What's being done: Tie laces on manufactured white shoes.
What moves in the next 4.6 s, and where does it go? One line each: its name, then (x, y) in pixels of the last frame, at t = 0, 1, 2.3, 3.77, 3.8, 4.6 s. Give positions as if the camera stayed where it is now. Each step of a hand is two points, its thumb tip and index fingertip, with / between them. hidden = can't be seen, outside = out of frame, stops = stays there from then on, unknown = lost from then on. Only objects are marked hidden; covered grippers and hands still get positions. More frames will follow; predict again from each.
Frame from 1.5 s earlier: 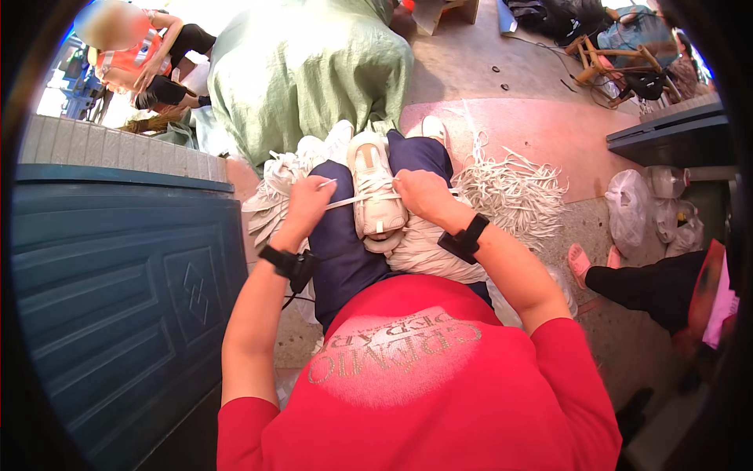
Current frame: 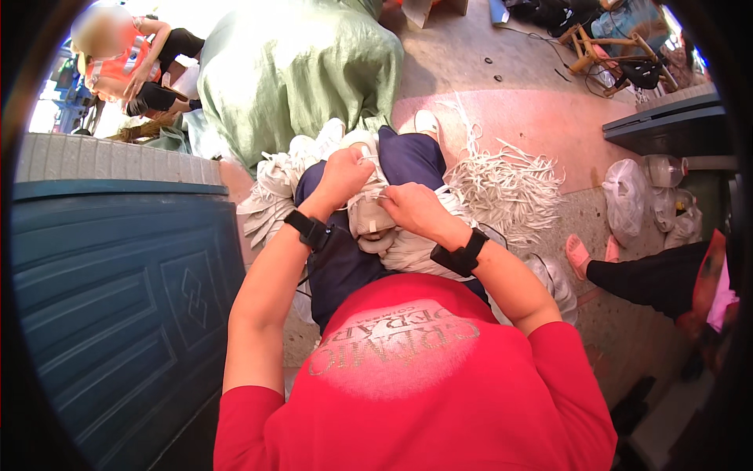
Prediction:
left hand: (364, 159)/(357, 168) (344, 175)/(338, 176) (221, 161)/(227, 164) (343, 202)/(342, 202) (344, 202)/(342, 203) (356, 200)/(352, 191)
right hand: (382, 201)/(387, 201) (392, 202)/(390, 200) (506, 161)/(504, 156) (397, 186)/(399, 183) (396, 185)/(399, 182) (393, 199)/(396, 194)

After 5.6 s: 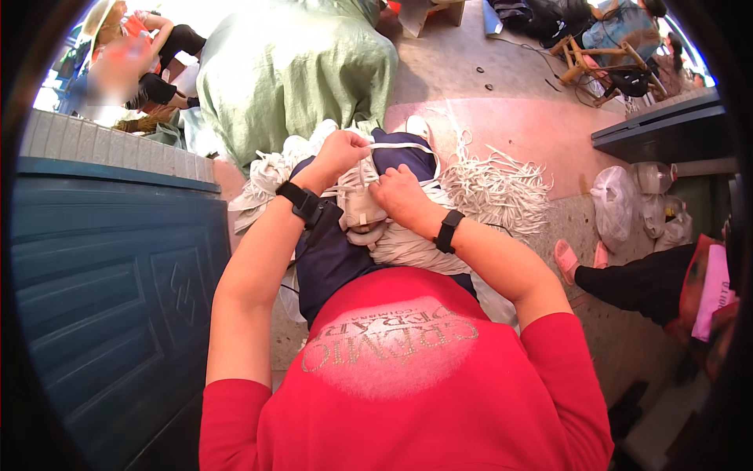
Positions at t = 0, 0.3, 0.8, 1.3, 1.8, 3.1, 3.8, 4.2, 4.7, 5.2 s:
white shoe upper: (360, 188) (361, 194) (359, 183) (354, 174) (358, 183) stops
white shoelace: (376, 159) (362, 176) (361, 180) (361, 179) (355, 177) (359, 185) (359, 185) (358, 184) (358, 184) (363, 179)
left hand: (367, 153)/(366, 151) (367, 149)/(366, 142) (332, 175)/(336, 165) (337, 184)/(339, 169) (337, 176)/(338, 167) (324, 187)/(326, 197) (329, 201)/(327, 203) (332, 200)/(329, 206) (346, 213)/(336, 208) (360, 198)/(354, 192)
right hand: (382, 197)/(380, 195) (375, 154)/(370, 156) (463, 67)/(455, 73) (355, 203)/(357, 199) (368, 145)/(394, 155) (390, 193)/(389, 191) (386, 190)/(387, 191) (391, 189)/(386, 185) (383, 199)/(390, 194) (387, 194)/(383, 190)

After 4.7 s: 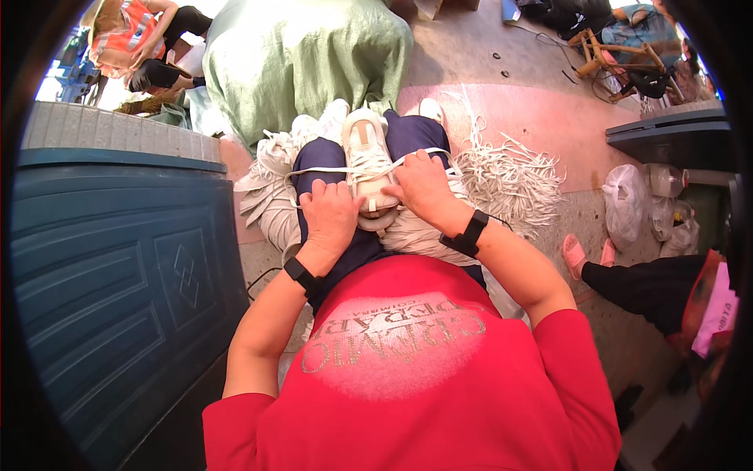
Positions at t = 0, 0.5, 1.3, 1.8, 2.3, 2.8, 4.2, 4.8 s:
white shoelace: (369, 168) (375, 163) (387, 177) (368, 166) stops
left hand: (356, 197)/(346, 193) (371, 183)/(365, 177) (352, 158)/(358, 153) (343, 173)/(344, 168) (342, 185)/(342, 182) (366, 169)/(370, 149) (338, 190)/(336, 193) (350, 189)/(343, 192)
right hand: (395, 185)/(403, 179) (399, 180)/(395, 175) (518, 38)/(505, 41) (366, 188)/(367, 189) (359, 194)/(361, 190) (550, 36)/(566, 74) (402, 177)/(403, 178) (402, 177)/(401, 174)

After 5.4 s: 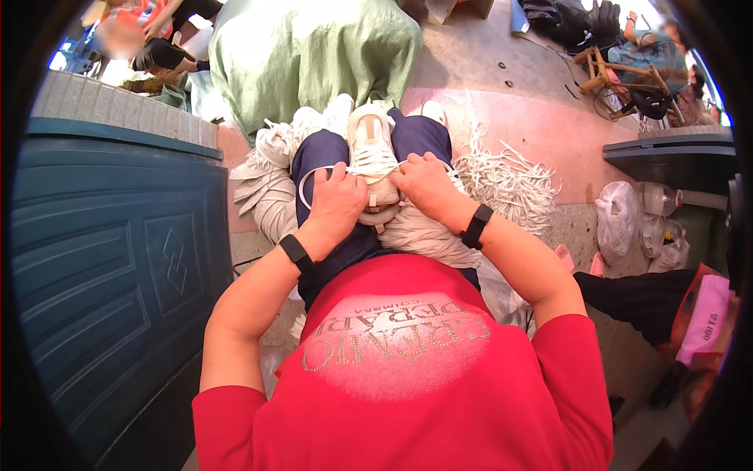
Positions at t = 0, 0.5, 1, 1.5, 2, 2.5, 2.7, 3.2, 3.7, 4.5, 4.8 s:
white shoelace: (373, 162) (375, 164) (377, 157) (376, 143) (377, 167) (377, 167) (377, 167) (377, 167) hidden hidden hidden
white shoe upper: hidden hidden hidden hidden (305, 259) (305, 261) (282, 259) (277, 166) (342, 118) (402, 104) (410, 105)
strung bundle of white shoe uppers: (266, 184) (266, 184) (266, 184) (266, 184) (266, 184) (266, 184) (266, 184) (266, 184) (282, 202) (289, 202) (294, 200)
left hand: (355, 194)/(356, 189) (354, 195)/(356, 188) (370, 166)/(369, 164) (380, 129)/(378, 133) (232, 296)/(232, 297) (291, 282)/(290, 283) (251, 259)/(248, 264) (218, 214)/(232, 212) (296, 232)/(292, 222) (285, 249)/(281, 250) (295, 278)/(293, 275)
right hand: (408, 186)/(403, 184) (398, 182)/(399, 182) (389, 164)/(391, 162) (390, 136)/(390, 131) (462, 154)/(461, 149) (416, 148)/(413, 142) (364, 160)/(354, 154) (281, 205)/(283, 199) (314, 138)/(323, 124) (383, 83)/(385, 81) (393, 81)/(389, 81)

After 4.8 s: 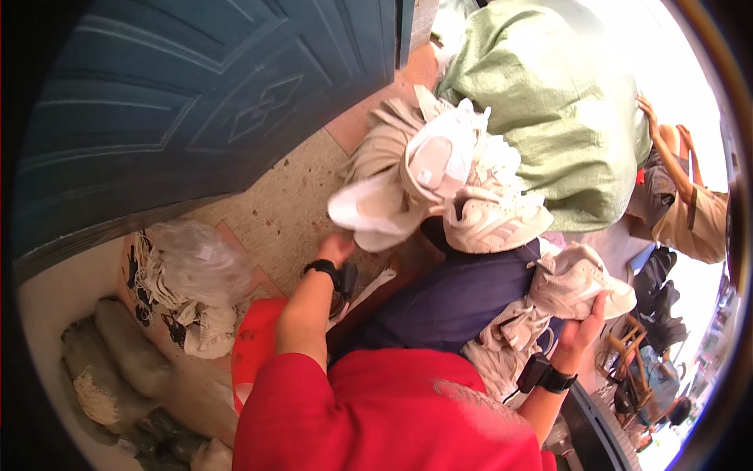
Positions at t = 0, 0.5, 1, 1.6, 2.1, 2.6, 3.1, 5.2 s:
white shoe upper: (576, 286) (579, 290) (579, 299) (577, 301) (573, 290) (573, 289) (560, 305) (544, 318)
strung bundle of white shoe uppers: (412, 177) (434, 176) (429, 180) (417, 173) (425, 134) (459, 99) (501, 91) (574, 425)
left hand: (342, 234)/(340, 226) (392, 178)/(378, 160) (378, 212)/(352, 182) (345, 174)/(360, 173) (373, 138)/(389, 136) (471, 150)/(438, 107) (466, 94)/(455, 62) (512, 303)/(496, 298)
right hand: (604, 293)/(598, 278) (606, 300)/(601, 284) (604, 309)/(599, 293) (603, 311)/(596, 293) (597, 301)/(590, 283) (592, 300)/(584, 280) (562, 317)/(565, 302) (563, 338)/(561, 318)

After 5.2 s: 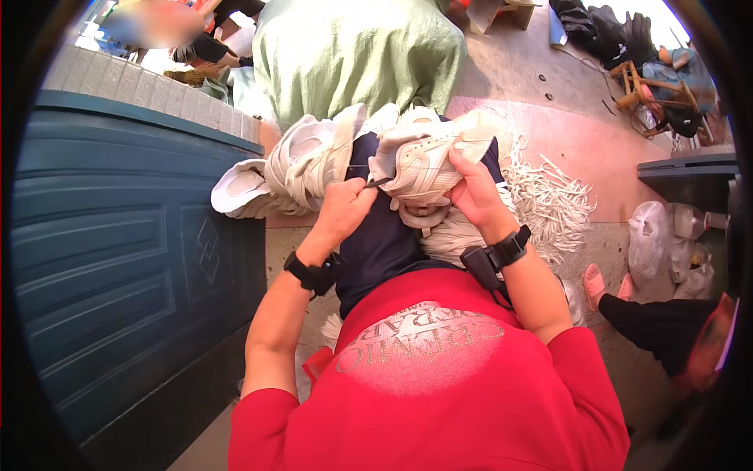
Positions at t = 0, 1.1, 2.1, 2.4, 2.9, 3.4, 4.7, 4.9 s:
white shoe upper: (433, 161) (427, 194) (421, 188) (420, 189) (417, 184) stops
left hand: (369, 189)/(358, 199) (390, 205)/(395, 178) (391, 196)/(403, 169) (421, 197)/(417, 148) (419, 173)/(413, 158) (392, 203)/(379, 210) (391, 169)/(389, 160) (394, 134)/(383, 139)
right hand: (455, 150)/(438, 144) (444, 160)/(430, 163) (458, 184)/(460, 177) (453, 185)/(457, 180) (446, 191)/(452, 188) (450, 211)/(456, 200) (444, 213)/(446, 205) (495, 203)/(494, 195)

